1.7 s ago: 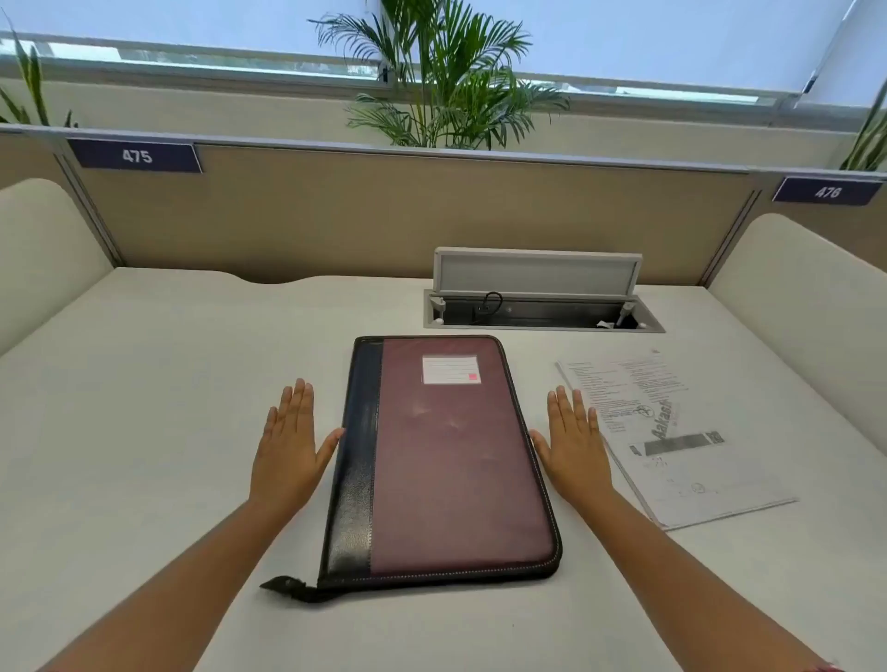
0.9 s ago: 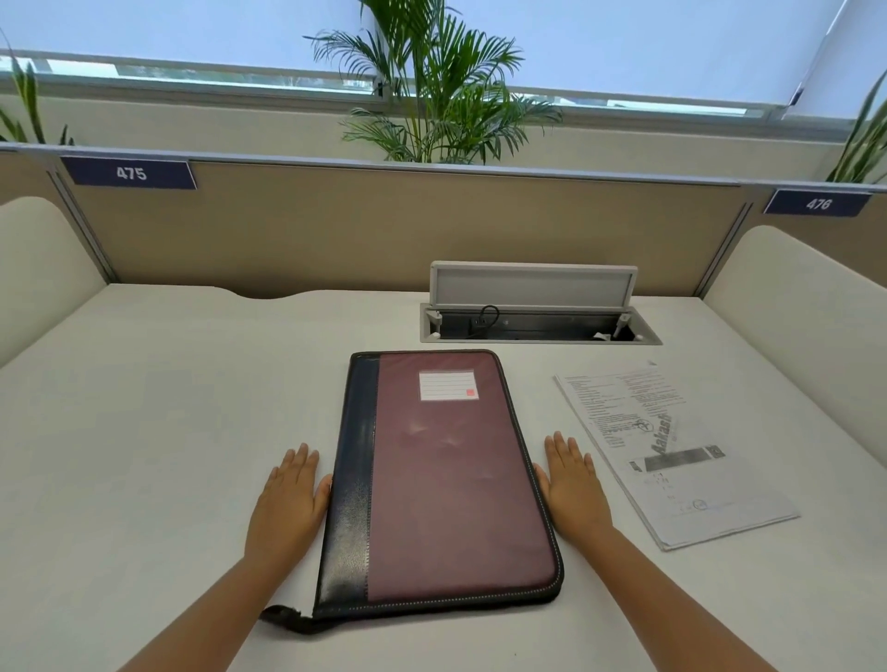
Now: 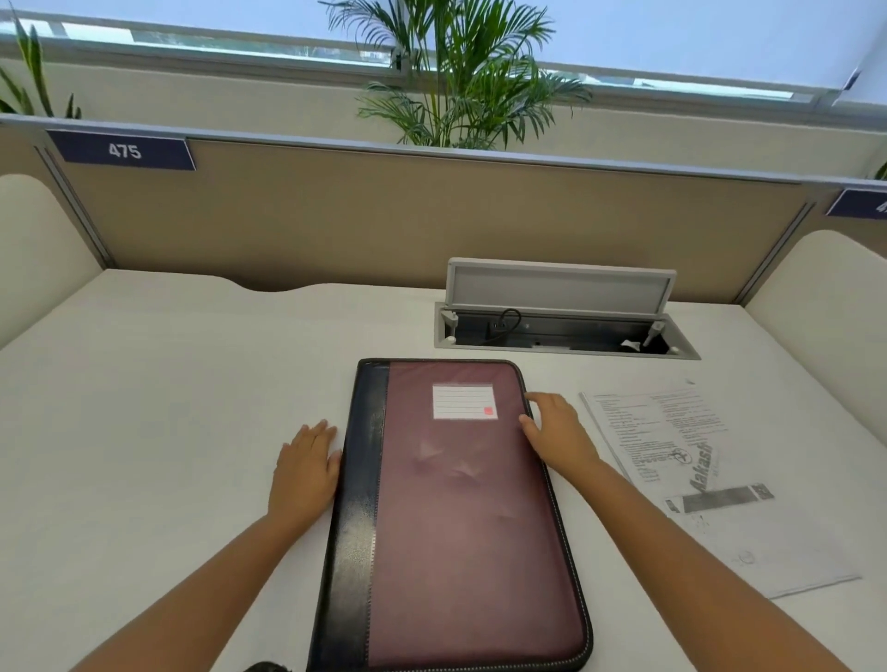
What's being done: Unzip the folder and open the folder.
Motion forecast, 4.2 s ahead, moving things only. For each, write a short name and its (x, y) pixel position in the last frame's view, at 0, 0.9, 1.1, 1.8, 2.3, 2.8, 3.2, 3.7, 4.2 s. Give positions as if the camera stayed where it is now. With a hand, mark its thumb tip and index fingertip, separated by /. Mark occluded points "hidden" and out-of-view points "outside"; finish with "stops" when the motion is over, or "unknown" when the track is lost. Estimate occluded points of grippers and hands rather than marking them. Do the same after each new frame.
maroon zip folder with clear plastic sleeves: (449, 506) (447, 490) stops
left hand: (334, 444)/(330, 422) (369, 384)/(341, 363) (369, 383)/(342, 363) (370, 385)/(352, 367) (373, 372)/(360, 360) stops
right hand: (523, 414)/(527, 392) (380, 360)/(381, 357) (379, 357)/(383, 364) (363, 359)/(376, 365) (376, 356)/(389, 350) (440, 352)/(457, 354) (470, 349)/(489, 349) (512, 360)/(515, 363) (512, 367)/(511, 367)

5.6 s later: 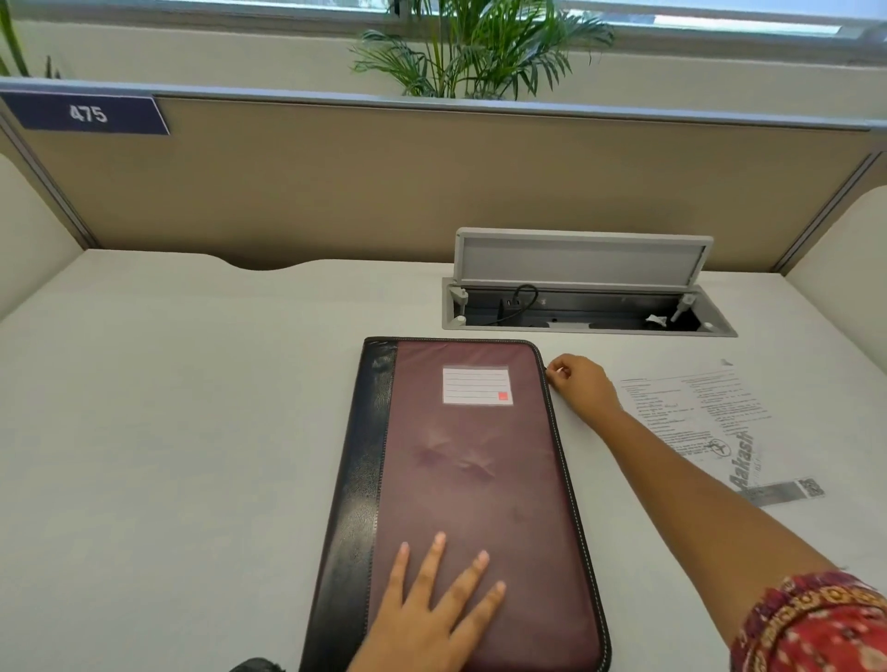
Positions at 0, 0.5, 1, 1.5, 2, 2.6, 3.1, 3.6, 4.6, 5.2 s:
maroon zip folder with clear plastic sleeves: (456, 499) (454, 496) (454, 493) (455, 495) (457, 485) (458, 485) (456, 489) (461, 500) (446, 523) (343, 496)
left hand: (489, 637)/(501, 599) outside/(486, 560) outside/(476, 585) outside/(479, 582) (515, 663)/(488, 531) (509, 643)/(483, 543) (507, 630)/(505, 532) (515, 627)/(510, 523) (378, 601)/(337, 571) (140, 585)/(107, 545)
right hand: (550, 369)/(550, 373) (564, 409)/(563, 410) (579, 473)/(573, 471) (600, 544)/(593, 542) (595, 528)/(591, 528) (609, 618)/(614, 628) outside outside outside/(394, 650) (456, 561)/(468, 509)

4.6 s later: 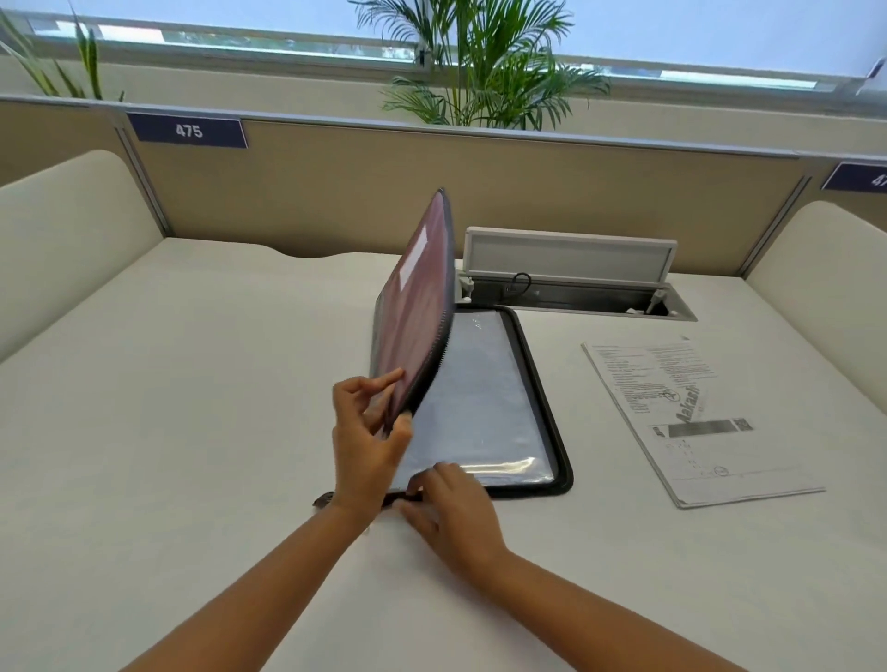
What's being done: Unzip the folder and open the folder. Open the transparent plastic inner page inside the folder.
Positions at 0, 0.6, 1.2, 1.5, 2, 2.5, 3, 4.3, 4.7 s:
maroon zip folder with clear plastic sleeves: (450, 388) (377, 389) (370, 396) (374, 395) (376, 399) (409, 421) stops
left hand: (407, 412)/(382, 390) (245, 417)/(221, 396) (201, 470)/(200, 466) (164, 442)/(118, 402) (395, 447)/(394, 408) (428, 470)/(426, 432) (434, 458)/(436, 434) (267, 411)/(250, 410) (313, 407)/(305, 398)
right hand: (395, 501)/(409, 493) (457, 450)/(467, 421) (474, 449)/(478, 420) (479, 448)/(480, 421) (493, 450)/(487, 424) (530, 469)/(527, 439) (512, 467)/(526, 441) (509, 496)/(534, 457) (500, 490)/(529, 459)

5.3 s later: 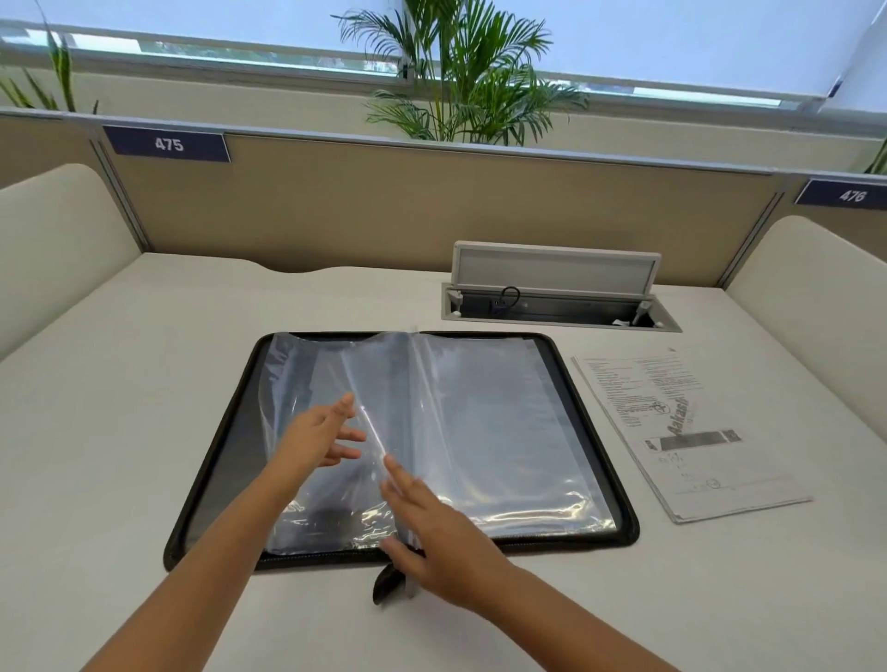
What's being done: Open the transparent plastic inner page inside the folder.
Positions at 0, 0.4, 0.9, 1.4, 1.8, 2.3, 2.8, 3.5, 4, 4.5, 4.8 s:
maroon zip folder with clear plastic sleeves: (407, 443) (407, 442) (408, 446) (408, 444) (409, 444) (407, 446) (408, 446) (409, 445) (410, 444) (407, 463) (393, 485)
left hand: (351, 394)/(359, 413) (308, 422)/(315, 420) (247, 429)/(253, 432) (315, 420)/(311, 420) (387, 436)/(381, 450) (372, 457)/(373, 471) (368, 420)/(375, 448) (253, 435)/(258, 435) (394, 450)/(381, 420) (379, 497)/(377, 449) (364, 518)/(362, 470)
right hand: (377, 538)/(374, 474) (395, 539)/(391, 474) (490, 520)/(521, 471) (475, 511)/(510, 463) (411, 531)/(417, 471) (512, 511)/(532, 471) (399, 531)/(409, 468) (470, 460)/(454, 445) (416, 489)/(400, 480) (482, 490)/(474, 458) (470, 511)/(462, 477)

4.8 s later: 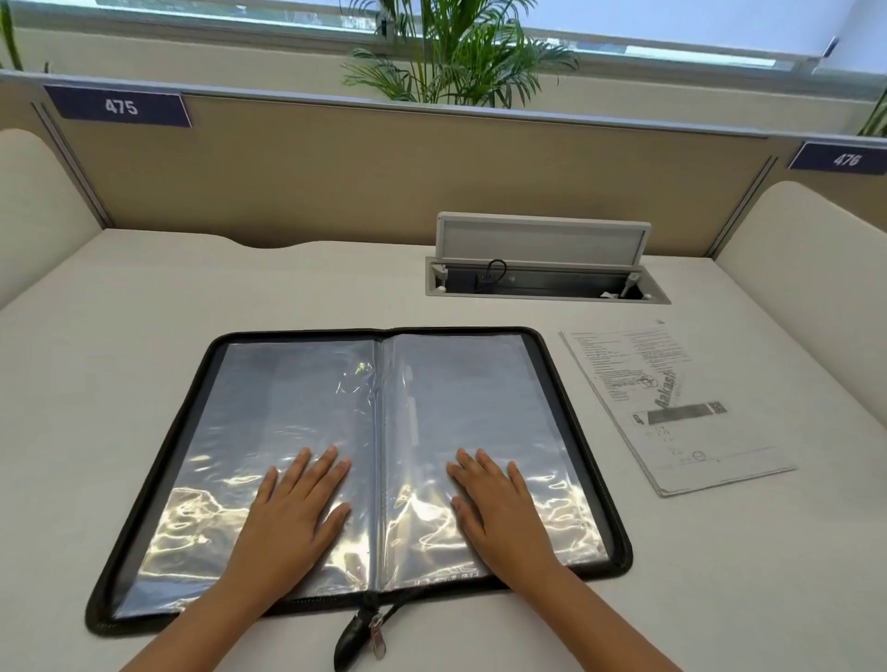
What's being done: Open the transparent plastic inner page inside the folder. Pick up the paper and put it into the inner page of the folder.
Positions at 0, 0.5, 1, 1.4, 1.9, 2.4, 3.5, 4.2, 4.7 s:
printed paper sheets: (668, 405) (668, 405) (668, 405) (668, 405) (668, 405) (667, 402) (708, 356) (723, 345) (692, 347)
left hand: (344, 505)/(343, 453) (340, 505)/(338, 455) (456, 473)/(465, 447) (602, 477)/(592, 472) (659, 462)/(658, 463) (638, 437)/(647, 448) (640, 412)/(640, 395) (647, 388)/(656, 376) (614, 374)/(610, 370)
right hand: (455, 492)/(447, 458) (452, 497)/(442, 460) (540, 476)/(533, 439) (672, 439)/(686, 420) (732, 420)/(763, 417) (728, 429)/(751, 432) (783, 378)/(771, 372) (784, 388)/(772, 380) (762, 378)/(742, 375)

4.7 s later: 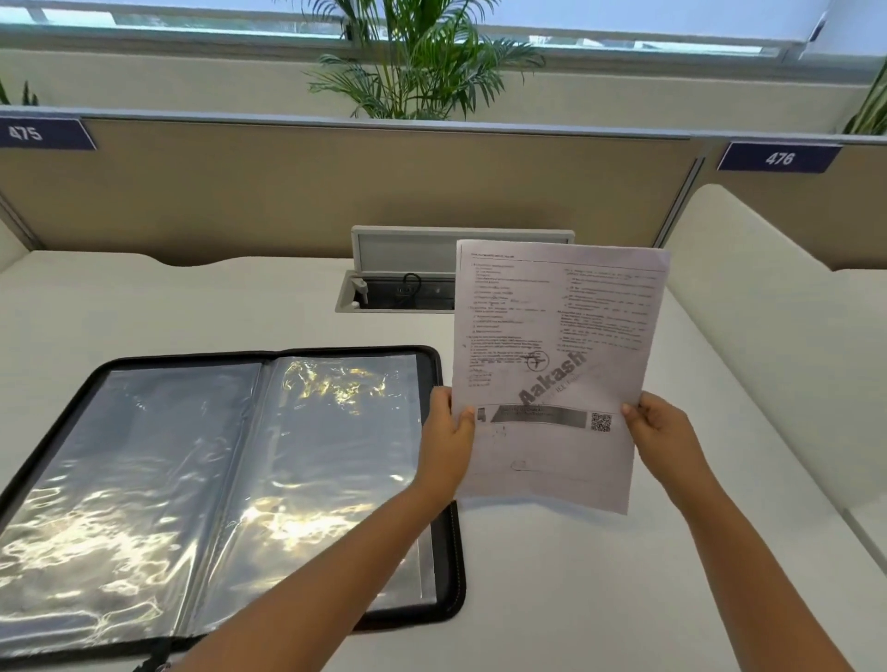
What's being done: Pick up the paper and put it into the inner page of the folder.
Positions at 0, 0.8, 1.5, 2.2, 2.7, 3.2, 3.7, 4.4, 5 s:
printed paper sheets: (554, 371) (489, 365) (471, 344) (452, 289) (413, 252) (371, 242) (362, 273) (366, 272) (370, 280)
left hand: (466, 402)/(462, 398) (308, 457)/(297, 414) (298, 412)/(285, 376) (303, 372)/(298, 371) (279, 374)/(290, 376) (287, 379)/(293, 377) (296, 371)/(298, 369) (290, 364)/(288, 364) (287, 373)/(280, 346)
right hand: (625, 404)/(606, 401) (530, 420)/(518, 416) (488, 415)/(480, 406) (465, 358)/(463, 360) (426, 317)/(424, 306) (392, 302)/(390, 298) (403, 312)/(396, 313) (410, 307)/(402, 306) (416, 312)/(405, 314)

